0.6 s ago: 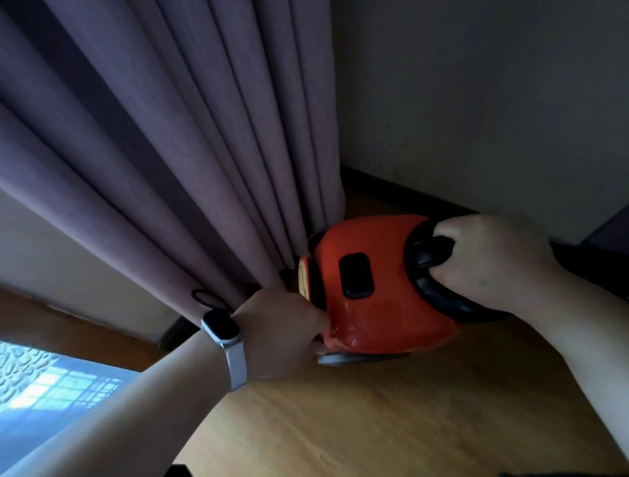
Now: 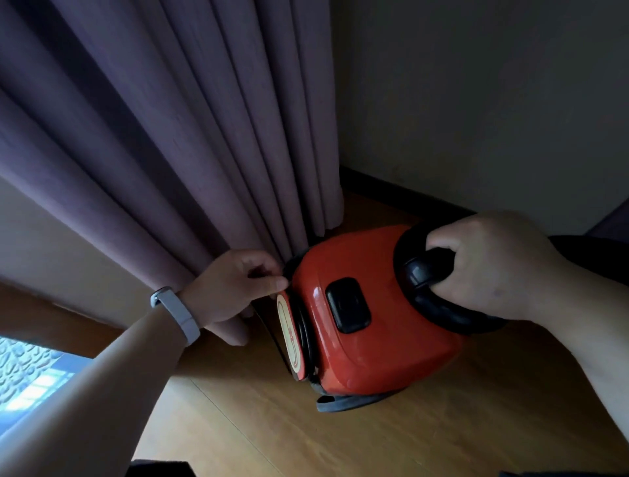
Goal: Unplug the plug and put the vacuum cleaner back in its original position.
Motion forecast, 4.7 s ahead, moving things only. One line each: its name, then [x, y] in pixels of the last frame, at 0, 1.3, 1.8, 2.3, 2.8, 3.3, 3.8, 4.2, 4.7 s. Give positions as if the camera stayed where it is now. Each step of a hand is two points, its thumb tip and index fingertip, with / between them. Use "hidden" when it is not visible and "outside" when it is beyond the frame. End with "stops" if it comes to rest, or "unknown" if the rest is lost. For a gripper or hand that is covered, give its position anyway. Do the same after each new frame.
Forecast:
red canister vacuum cleaner: [378, 313] [395, 284] [362, 316] [385, 294] [414, 255] [400, 276] [404, 301] [406, 322] [401, 321]
black power cord with plug: [275, 329] [322, 289] [295, 344] [276, 318] [313, 289] [323, 307] [345, 329] [350, 383] [355, 386]
left hand: [288, 282]/[283, 281] [336, 322]/[325, 320] [298, 299]/[286, 286] [287, 260]/[278, 273] [313, 300]/[316, 305] [327, 315]/[308, 318] [342, 337]/[328, 351] [356, 373]/[349, 381] [359, 378]/[354, 379]
right hand: [421, 278]/[427, 267] [454, 255]/[460, 262] [397, 283]/[404, 274] [447, 256]/[459, 263] [473, 237]/[476, 237] [457, 251]/[461, 258] [432, 277]/[435, 281] [429, 301]/[434, 305] [426, 300]/[429, 303]

